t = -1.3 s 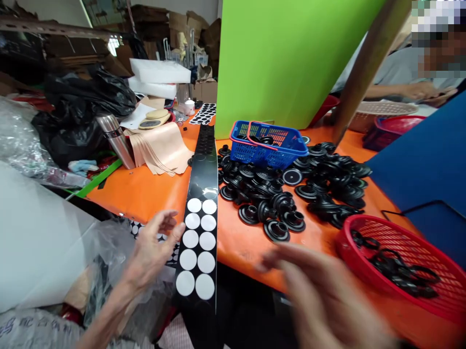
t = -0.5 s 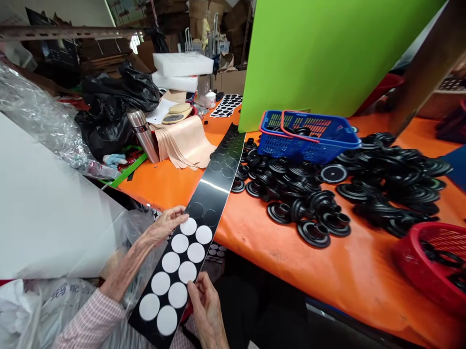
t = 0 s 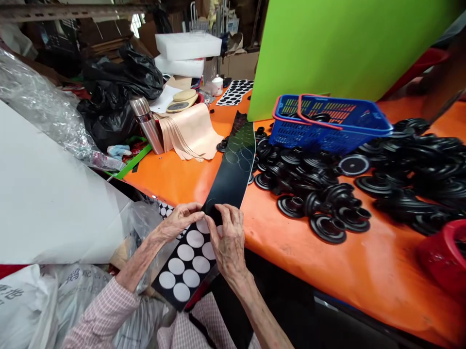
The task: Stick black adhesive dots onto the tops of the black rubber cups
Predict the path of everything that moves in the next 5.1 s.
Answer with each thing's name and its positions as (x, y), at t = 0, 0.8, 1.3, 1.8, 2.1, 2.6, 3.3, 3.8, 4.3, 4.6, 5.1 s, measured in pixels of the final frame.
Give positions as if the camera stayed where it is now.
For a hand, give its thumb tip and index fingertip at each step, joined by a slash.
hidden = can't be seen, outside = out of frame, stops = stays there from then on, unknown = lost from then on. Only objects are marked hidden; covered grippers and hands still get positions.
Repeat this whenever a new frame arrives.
long black adhesive dot sheet: (217, 206) (216, 191) (216, 191) (216, 191) (216, 191) (216, 191) (216, 191) (216, 191) (216, 195) (218, 197) (220, 196)
black rubber cup: (291, 205) (291, 205) (295, 209) (276, 219) (271, 230) (274, 234) (268, 233) (262, 233) (289, 216) (281, 205) (281, 205)
black adhesive dot: (210, 210) (257, 224) (329, 259) (307, 246) (293, 240) (279, 234) (273, 233) (266, 233) (271, 216) (275, 207) (275, 207)
left hand: (204, 214)/(205, 214) (259, 221)/(251, 224) (305, 211)/(304, 204) (277, 212)/(279, 213) (280, 233)/(278, 216) (279, 240)/(279, 219) (275, 232)/(271, 220) (268, 232)/(263, 220) (208, 209)/(196, 195) (213, 211)/(201, 204) (216, 209)/(214, 206)
right hand: (209, 215)/(211, 204) (261, 229)/(257, 226) (346, 268)/(331, 264) (328, 251)/(321, 255) (312, 241)/(305, 248) (297, 237)/(289, 243) (288, 238)/(283, 241) (279, 237)/(277, 239) (268, 220)/(272, 209) (223, 227)/(222, 214) (222, 215)/(222, 209)

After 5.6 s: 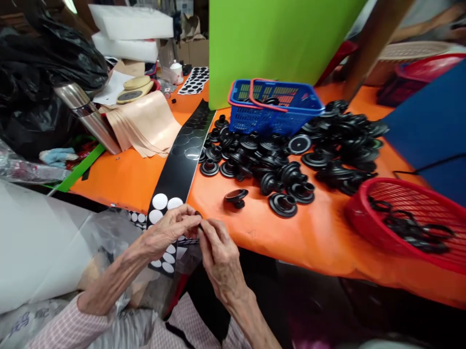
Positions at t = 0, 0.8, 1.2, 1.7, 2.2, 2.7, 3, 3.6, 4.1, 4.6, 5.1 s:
long black adhesive dot sheet: (175, 179) (175, 179) (175, 179) (175, 179) (175, 179) (175, 179) (175, 179) (175, 179) (175, 179) (180, 186) (178, 193)
black rubber cup: (236, 199) (236, 199) (236, 199) (236, 199) (236, 199) (236, 199) (236, 199) (240, 187) (271, 93) (289, 97) (289, 97)
black rubber cup: (282, 204) (291, 207) (255, 213) (250, 220) (248, 220) (246, 220) (239, 220) (218, 191) (245, 146) (273, 99) (273, 99)
black adhesive dot: (198, 221) (338, 264) (287, 229) (257, 222) (254, 221) (252, 222) (244, 222) (222, 185) hidden hidden hidden
left hand: (201, 215)/(192, 221) (294, 208)/(296, 201) (258, 204)/(266, 207) (255, 227)/(259, 211) (252, 228)/(257, 212) (253, 220)/(255, 213) (248, 220)/(245, 211) (225, 179)/(225, 176) (235, 70)/(228, 72) (170, 185)/(166, 188) (169, 193)/(166, 186)
right hand: (207, 232)/(199, 220) (362, 263)/(347, 266) (304, 228)/(294, 227) (271, 221)/(266, 222) (268, 222)/(263, 224) (263, 222)/(261, 226) (252, 224)/(259, 223) (235, 188)/(244, 179) (283, 67)/(289, 76) (186, 201)/(194, 193) (185, 208)/(185, 194)

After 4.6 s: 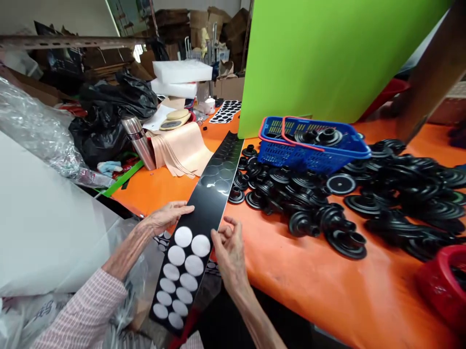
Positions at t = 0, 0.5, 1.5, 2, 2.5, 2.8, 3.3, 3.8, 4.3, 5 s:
black rubber cup: hidden hidden hidden hidden (255, 237) (250, 247) (251, 249) (252, 254) (255, 260) (255, 261)
black adhesive dot: hidden (198, 206) (220, 230) (289, 264) (292, 267) (264, 214) (283, 249) (276, 268) (260, 262) (257, 262)
left hand: (198, 208)/(193, 209) (197, 215)/(194, 207) (222, 230)/(219, 233) (286, 204)/(272, 206) (265, 238)/(255, 236) (262, 250)/(252, 247) (257, 254)/(255, 237) (262, 266)/(260, 241) (262, 275)/(260, 247) (261, 267)/(262, 249)
right hand: (212, 227)/(220, 219) (211, 234)/(212, 219) (228, 245)/(224, 230) (312, 270)/(306, 272) (312, 274)/(307, 268) (279, 217)/(277, 221) (299, 256)/(298, 256) (297, 276)/(297, 282) (281, 269)/(275, 275) (276, 269)/(273, 276)

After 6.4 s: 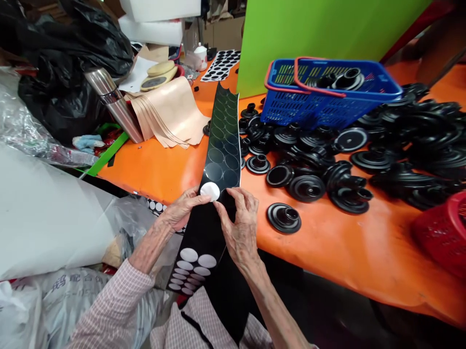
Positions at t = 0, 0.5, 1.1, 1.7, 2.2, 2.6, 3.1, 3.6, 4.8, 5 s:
long black adhesive dot sheet: (217, 189) (213, 188) (210, 184) (210, 184) (210, 184) (210, 184) (210, 184) (210, 184) (216, 175) (214, 173)
black rubber cup: (283, 217) (283, 217) (283, 217) (286, 214) (284, 227) (286, 228) (283, 228) (271, 226) (277, 195) (277, 195)
black adhesive dot: (227, 195) (237, 194) (288, 232) (325, 248) (293, 231) (290, 229) (285, 229) (273, 226) (276, 195) (276, 195)
black adhesive dot: hidden hidden hidden hidden (207, 170) (207, 170) (207, 170) (207, 170) (223, 177) (224, 199)
left hand: (214, 196)/(215, 192) (211, 191)/(208, 185) (280, 218)/(273, 215) (293, 206)/(298, 210) (292, 238)/(293, 214) (294, 240)/(299, 220) (291, 231)/(288, 216) (281, 230)/(276, 214) (200, 174)/(194, 175) (230, 193)/(221, 198)
right hand: (220, 201)/(225, 189) (246, 196)/(237, 196) (312, 239)/(303, 248) (352, 259)/(365, 246) (320, 237)/(310, 243) (313, 235)/(303, 239) (305, 234)/(299, 239) (286, 229)/(288, 228) (230, 178)/(219, 180) (231, 211)/(225, 198)

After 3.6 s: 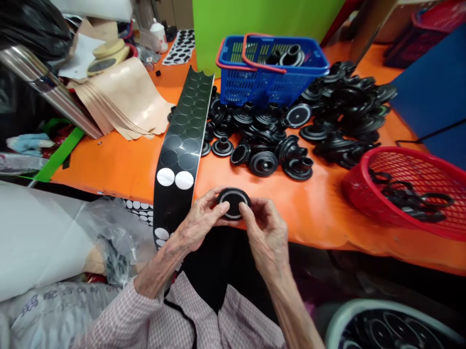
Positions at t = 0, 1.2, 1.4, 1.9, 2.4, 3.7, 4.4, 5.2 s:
long black adhesive dot sheet: (176, 174) (181, 164) (179, 163) (179, 163) (179, 163) (179, 163) (179, 163) (182, 166)
black rubber cup: (233, 204) (234, 176) stops
black rubber cup: (263, 163) (263, 163) (263, 163) (267, 162) (270, 179) (249, 205) (244, 206) (277, 183)
black adhesive dot: (233, 204) (233, 176) stops
black adhesive dot: (169, 159) (186, 164) (185, 186) (333, 204) (313, 193) (251, 206) (245, 206) (276, 182)
left hand: (237, 205)/(236, 192) (161, 165)/(158, 166) (187, 179)/(183, 185) (283, 168)/(279, 156) (278, 168)/(275, 165) (252, 217)/(252, 191) (249, 206)/(247, 192) (171, 170)/(160, 163)
right hand: (242, 204)/(247, 203) (189, 164)/(181, 168) (191, 196)/(185, 185) (353, 211)/(341, 214) (340, 197)/(326, 200) (269, 207)/(263, 213) (261, 208)/(258, 213) (282, 182)/(288, 186)

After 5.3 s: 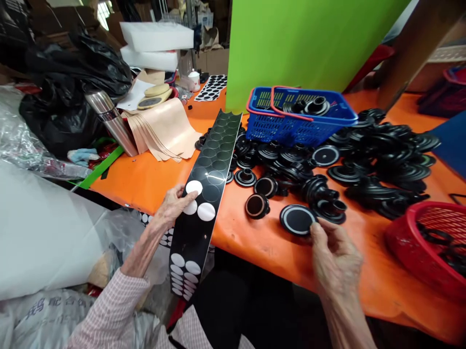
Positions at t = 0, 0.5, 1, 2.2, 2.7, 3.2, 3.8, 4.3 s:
long black adhesive dot sheet: (204, 191) (207, 188) (212, 185) stops
black rubber cup: hidden hidden hidden (246, 144) (214, 222) (207, 231) (221, 231) (223, 230)
black adhesive dot: (298, 220) (303, 229) stops
black adhesive dot: (211, 193) (217, 197) (240, 210) (273, 267) (253, 257) (236, 248) (223, 231) (225, 230)
left hand: (200, 190)/(195, 187) (211, 198)/(208, 193) (206, 194)/(192, 189) (227, 141)/(236, 141) (199, 213)/(211, 215) (210, 240)/(212, 215) (218, 242)/(222, 214) (222, 242)/(225, 216)
right hand: (315, 222)/(317, 220) (210, 200)/(212, 191) (247, 213)/(233, 212) (279, 274)/(279, 267) unknown

